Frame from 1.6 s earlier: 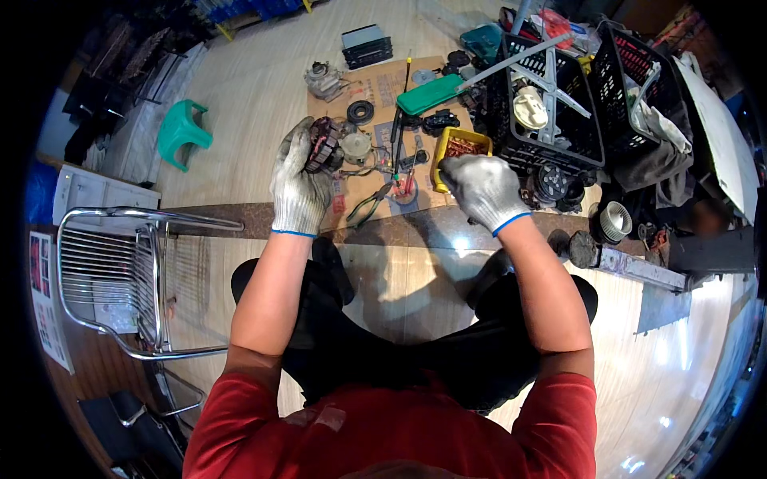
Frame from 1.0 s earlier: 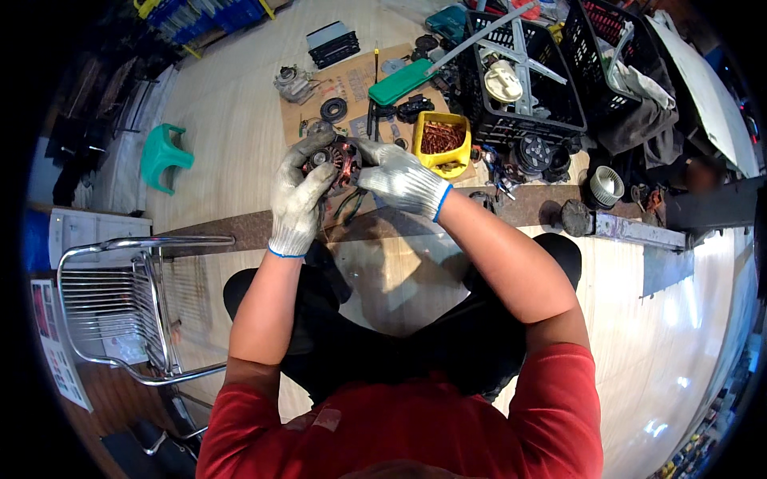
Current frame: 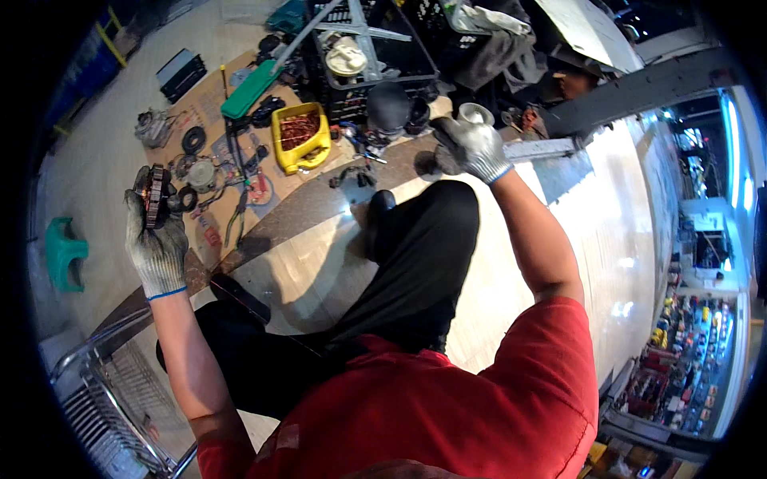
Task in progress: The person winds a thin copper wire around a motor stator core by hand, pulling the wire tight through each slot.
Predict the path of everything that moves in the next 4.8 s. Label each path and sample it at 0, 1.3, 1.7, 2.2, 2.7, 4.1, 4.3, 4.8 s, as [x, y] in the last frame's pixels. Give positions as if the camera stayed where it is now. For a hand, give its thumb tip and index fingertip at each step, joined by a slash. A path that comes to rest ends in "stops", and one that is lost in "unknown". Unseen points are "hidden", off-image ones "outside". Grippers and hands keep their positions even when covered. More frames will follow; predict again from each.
round motor stator with copper windings: [157, 196] [258, 199] [248, 201] [246, 199] [214, 180] [262, 201] [246, 203] [249, 201]
thin copper wire: [306, 162] hidden hidden hidden hidden hidden hidden [315, 205]
left hand: [129, 199]/[148, 168] [257, 201]/[262, 168] [247, 207]/[247, 171] [249, 200]/[249, 173] [201, 168]/[200, 158] [256, 203]/[254, 173] [236, 195]/[240, 172] [225, 190]/[237, 167]
right hand: [442, 134]/[444, 127] [295, 215]/[290, 157] [291, 177]/[289, 142] [281, 197]/[277, 186] [348, 233]/[351, 216] [303, 221]/[287, 209] [278, 237]/[260, 230] [376, 227]/[371, 215]

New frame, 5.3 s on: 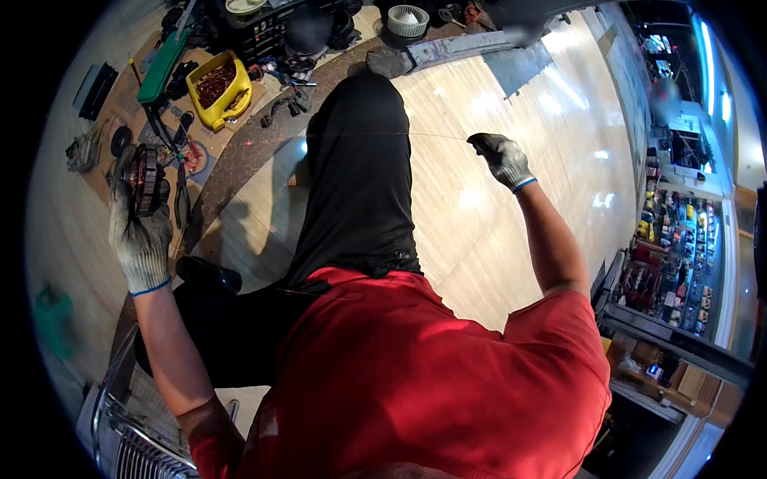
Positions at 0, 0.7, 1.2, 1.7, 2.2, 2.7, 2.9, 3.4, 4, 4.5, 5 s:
round motor stator with copper windings: [145, 180] [162, 182] [170, 190] [160, 169] [157, 178] [158, 180] [154, 182] [144, 181] [148, 189] [153, 180] [159, 177]
thin copper wire: [360, 134] hidden hidden hidden hidden hidden [213, 165] [369, 115] [350, 145] hidden hidden
left hand: [115, 190]/[129, 157] [139, 189]/[149, 157] [160, 192]/[167, 154] [147, 165]/[146, 151] [139, 177]/[137, 158] [139, 178]/[143, 153] [132, 177]/[138, 155] [116, 191]/[130, 159] [124, 191]/[135, 162] [135, 181]/[136, 160] [151, 180]/[150, 150]
right hand: [478, 146]/[471, 139] [408, 68]/[400, 25] [209, 158]/[214, 150] [270, 180]/[260, 173] [255, 211]/[237, 135] [205, 181]/[207, 176] [294, 152]/[282, 146] [493, 126]/[484, 118] [501, 159]/[505, 161] [528, 104]/[536, 93] [187, 162]/[179, 130]

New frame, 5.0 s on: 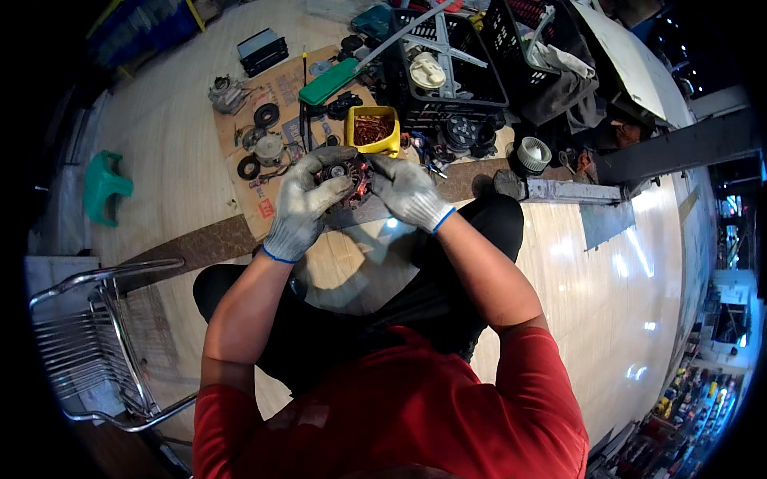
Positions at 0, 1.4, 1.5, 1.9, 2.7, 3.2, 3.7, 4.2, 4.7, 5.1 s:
round motor stator with copper windings: [346, 180] [359, 192] [361, 191] [365, 198] [316, 173] [313, 169] [345, 177] [356, 195] [369, 203] [369, 195]
thin copper wire: hidden [424, 290] [428, 276] [440, 253] [455, 222] [457, 242] [452, 266] hidden hidden hidden
left hand: [344, 177]/[346, 155] [349, 184]/[357, 164] [352, 186]/[359, 165] [354, 195]/[359, 168] [290, 158]/[308, 145] [293, 155]/[308, 144] [329, 166]/[336, 152] [355, 186]/[362, 168] [363, 198]/[373, 176] [369, 192]/[372, 170]
right hand: [364, 184]/[364, 155] [546, 305]/[547, 284] [552, 278]/[555, 250] [373, 221]/[365, 216] [535, 268]/[537, 258] [559, 303]/[562, 304] [571, 343]/[581, 335] [444, 223]/[448, 185] [414, 198]/[409, 176] [438, 206]/[432, 190]

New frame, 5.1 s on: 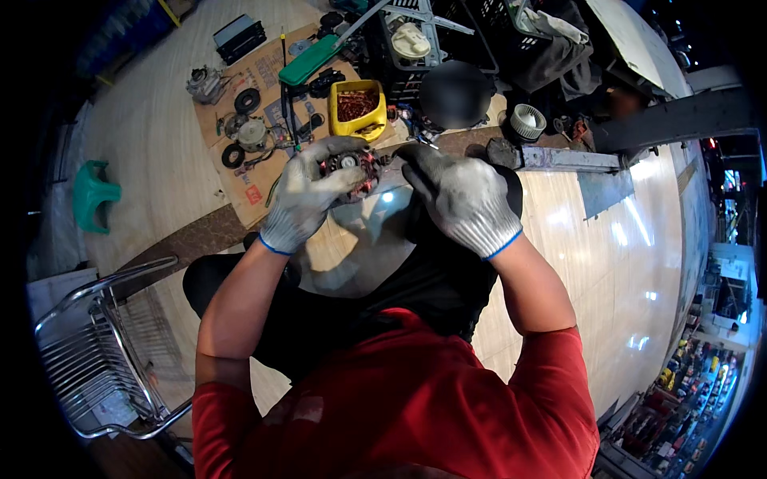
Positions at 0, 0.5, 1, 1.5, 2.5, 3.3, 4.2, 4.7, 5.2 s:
round motor stator with copper windings: [352, 171] [323, 151] [335, 167] [307, 156] [310, 161] [341, 168] [319, 154] [326, 161] [320, 149]
thin copper wire: hidden hidden hidden [388, 182] [449, 219] hidden hidden hidden [460, 191]
left hand: [351, 168]/[355, 144] [306, 137]/[313, 124] [323, 157]/[326, 132] [289, 143]/[298, 125] [294, 147]/[303, 128] [332, 163]/[341, 138] [305, 143]/[307, 128] [318, 150]/[321, 133] [305, 136]/[311, 123]
right hand: [428, 179]/[421, 163] [430, 231]/[433, 204] [363, 204]/[356, 196] [457, 222]/[452, 212] [564, 240]/[578, 224] [369, 160]/[371, 148] [397, 233]/[404, 173] [342, 186]/[342, 184] [498, 214]/[506, 210]

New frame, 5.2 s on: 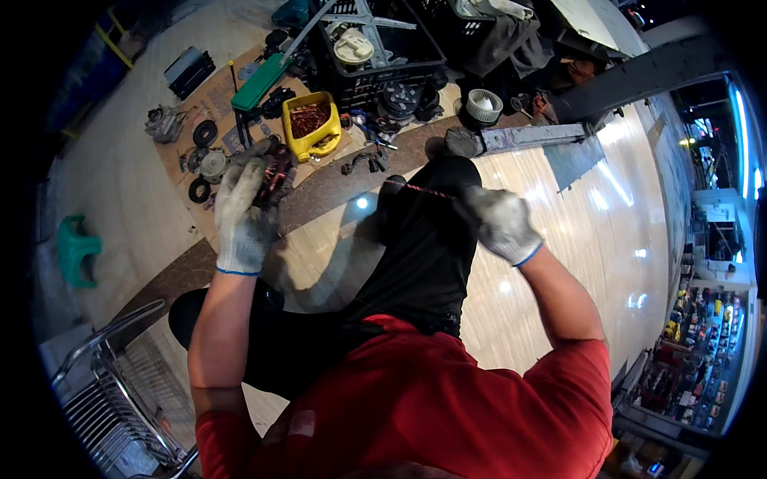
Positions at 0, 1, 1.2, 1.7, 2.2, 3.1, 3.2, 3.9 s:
round motor stator with copper windings: [271, 172] [238, 172] [217, 172] [231, 166] [260, 171] [296, 181] [294, 181] [270, 168]
thin copper wire: [417, 188] [422, 200] [405, 204] [403, 213] [429, 205] hidden hidden hidden
left hand: [254, 162]/[259, 148] [212, 166]/[231, 148] [192, 164]/[216, 147] [204, 164]/[226, 145] [243, 161]/[251, 143] [286, 181]/[295, 151] [284, 182]/[295, 150] [255, 156]/[255, 143]
right hand: [459, 205]/[468, 199] [561, 244]/[563, 248] [570, 257]/[573, 260] [593, 285]/[594, 283] [610, 212]/[623, 208] [366, 178]/[353, 166] [371, 179]/[352, 162] [385, 215]/[383, 208]

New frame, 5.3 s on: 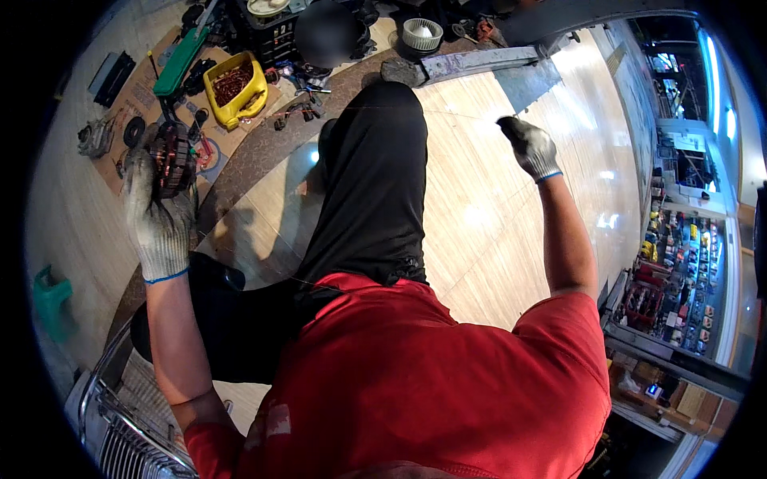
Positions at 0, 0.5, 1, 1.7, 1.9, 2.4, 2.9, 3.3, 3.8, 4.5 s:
round motor stator with copper windings: [170, 159] [180, 156] [192, 162] [175, 156] [178, 158] [173, 153] [191, 151] [197, 168] [175, 150] [150, 161]
thin copper wire: [360, 109] [280, 275] hidden hidden hidden [314, 253] [468, 134] hidden hidden [350, 128]
left hand: [138, 162]/[152, 134] [158, 155]/[166, 131] [174, 166]/[186, 131] [156, 152]/[157, 136] [154, 156]/[164, 131] [155, 151]/[157, 131] [174, 155]/[185, 123] [184, 176]/[192, 137] [165, 138]/[160, 132] [126, 161]/[139, 139]
right hand: [505, 129]/[501, 120] [475, 137]/[480, 105] [226, 164]/[227, 138] [284, 145]/[282, 137] [314, 96]/[309, 80] [478, 115]/[477, 106] [303, 135]/[297, 73] [228, 135]/[221, 121] [303, 166]/[293, 147] [497, 154]/[493, 147]

